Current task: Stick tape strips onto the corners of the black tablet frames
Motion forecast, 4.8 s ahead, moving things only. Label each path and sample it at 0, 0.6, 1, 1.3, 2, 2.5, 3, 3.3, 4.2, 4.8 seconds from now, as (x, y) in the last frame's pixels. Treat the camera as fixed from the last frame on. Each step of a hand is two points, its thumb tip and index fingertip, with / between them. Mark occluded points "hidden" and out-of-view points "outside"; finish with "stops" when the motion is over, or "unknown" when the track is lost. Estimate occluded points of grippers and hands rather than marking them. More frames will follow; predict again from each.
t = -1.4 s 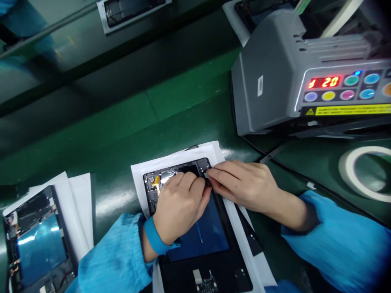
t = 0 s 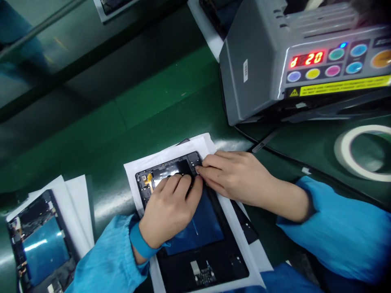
left hand: (193, 190)/(198, 178) (193, 190)/(198, 175) (192, 190)/(198, 175) (192, 192)/(195, 178) (191, 193)/(195, 177) (190, 192)/(193, 176) (191, 189)/(193, 177) (191, 187)/(193, 175) (148, 210)/(149, 196) (144, 199)/(143, 182)
right hand: (205, 172)/(202, 172) (204, 173)/(202, 173) (205, 173)/(201, 173) (207, 175)/(201, 173) (206, 178)/(198, 172) (201, 179)/(195, 169) (208, 184)/(197, 176) (218, 183)/(208, 171) unknown

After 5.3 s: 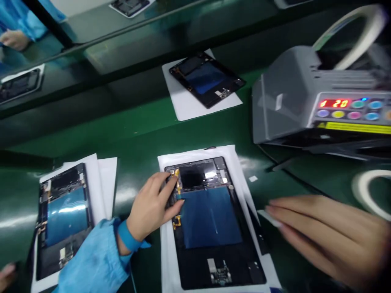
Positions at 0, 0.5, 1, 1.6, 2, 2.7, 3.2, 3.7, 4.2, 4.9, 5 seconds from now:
black tablet frame: (211, 220) (211, 220) (211, 220) (211, 220) (211, 220) (211, 220) (211, 220) (211, 225) (160, 227) (80, 217) (80, 217)
white protective sheet: (210, 218) (210, 218) (210, 218) (210, 218) (210, 218) (210, 218) (206, 226) (209, 229) (152, 234) (72, 223) (72, 223)
black tablet frame: (206, 79) (206, 79) (206, 79) (206, 79) (206, 79) (206, 79) (206, 79) (206, 79) (206, 79) (206, 79) (147, 112)
white protective sheet: (200, 85) (200, 85) (200, 85) (200, 85) (200, 85) (200, 85) (200, 85) (200, 85) (200, 85) (200, 85) (145, 114)
white tape strip: (262, 165) (171, 171) (171, 174) (171, 175) (174, 173) (177, 174) stops
left hand: (180, 197)/(177, 177) (179, 201)/(177, 178) (179, 202)/(177, 180) (179, 203)/(177, 181) (179, 203)/(177, 180) (179, 201)/(178, 180) (166, 164)/(166, 166) (172, 174)/(164, 187) (124, 207)/(128, 188) (101, 167)/(98, 155) (109, 156)/(107, 148)

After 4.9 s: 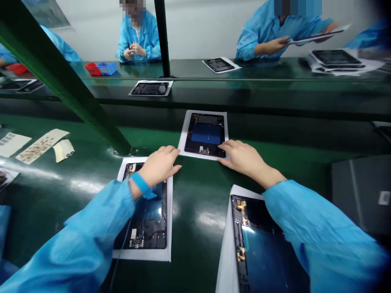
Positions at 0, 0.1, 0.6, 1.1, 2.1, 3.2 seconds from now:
black tablet frame: (205, 133) (204, 134) (211, 130) (286, 283) (280, 272) (280, 272)
white protective sheet: (204, 135) (203, 136) (206, 132) (260, 267) (276, 268) (276, 268)
left hand: (179, 166)/(179, 155) (184, 160)/(183, 152) (197, 151)/(195, 149) outside outside outside
right hand: (221, 159)/(220, 149) (215, 159)/(215, 154) (228, 146)/(229, 147) outside outside outside

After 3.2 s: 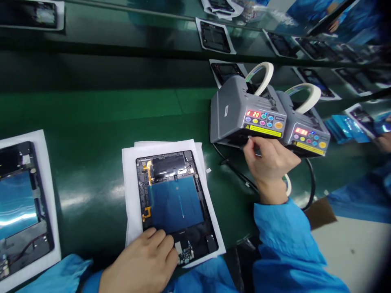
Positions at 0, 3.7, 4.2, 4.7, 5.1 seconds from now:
black tweezers: (257, 151) (283, 150) (286, 145) (263, 165) (253, 182)
crumpled white tape scrap: hidden (254, 133) (254, 140) (236, 164) (230, 182)
right hand: (251, 143)/(249, 141) (279, 148)/(285, 142) (283, 140)/(282, 139) (271, 164)/(268, 158) (263, 183)/(262, 176)

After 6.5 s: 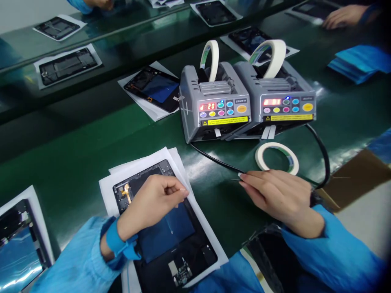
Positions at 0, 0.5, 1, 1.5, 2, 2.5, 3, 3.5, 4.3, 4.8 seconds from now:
black tweezers: (224, 191) (235, 183) (235, 183) (235, 183) (235, 183) (235, 183) hidden hidden hidden hidden
white tape strip: (272, 132) (272, 132) (272, 132) (248, 153) (217, 178) (145, 192) (121, 191) (122, 193) (121, 194) (124, 190)
left hand: (193, 190)/(191, 202) (209, 177)/(197, 184) (218, 177)/(207, 182) (211, 182)/(202, 188) (209, 185)/(202, 191) (126, 231)/(128, 221) (131, 219)/(132, 202) (130, 219)/(132, 201) (132, 217)/(129, 195) (132, 209)/(131, 188)
right hand: (237, 183)/(233, 181) (270, 147)/(279, 133) (275, 143)/(271, 137) (256, 171)/(253, 164) (225, 181)/(214, 183) (154, 195)/(150, 195) (130, 194)/(126, 194) (131, 196)/(128, 196) (143, 209)/(134, 204) (224, 139)/(222, 132)

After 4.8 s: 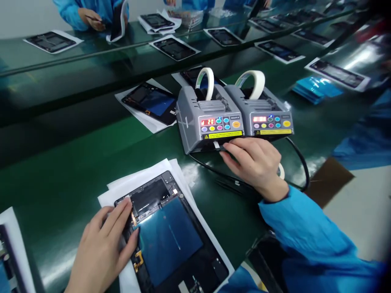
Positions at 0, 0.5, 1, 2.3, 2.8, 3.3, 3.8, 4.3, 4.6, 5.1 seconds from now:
black tablet frame: (168, 240) (168, 240) (168, 240) (168, 240) (168, 240) (168, 240) (168, 240) (168, 240) (168, 240) (178, 259)
white protective sheet: (165, 238) (165, 238) (165, 238) (165, 238) (165, 238) (165, 238) (165, 238) (165, 238) (165, 238) (174, 257)
small white tape strip: (217, 146) (183, 206) (182, 210) (178, 211) (178, 194) (176, 189) (176, 189) (176, 191) stops
left hand: (134, 228)/(133, 203) (171, 214)/(167, 205) (176, 201)/(171, 200) (173, 196)/(172, 197) (171, 207)/(172, 194) (170, 207)/(172, 199) (169, 208)/(173, 199) (172, 216)/(172, 205) (101, 246)/(105, 239) (129, 268)/(129, 240)
right hand: (223, 152)/(221, 146) (189, 205)/(186, 200) (183, 205)/(176, 190) (182, 207)/(173, 187) (181, 193)/(176, 184) (177, 188)/(174, 186) (176, 188)/(174, 187) (182, 203)/(173, 190) (189, 218)/(181, 203) (190, 228)/(177, 212)

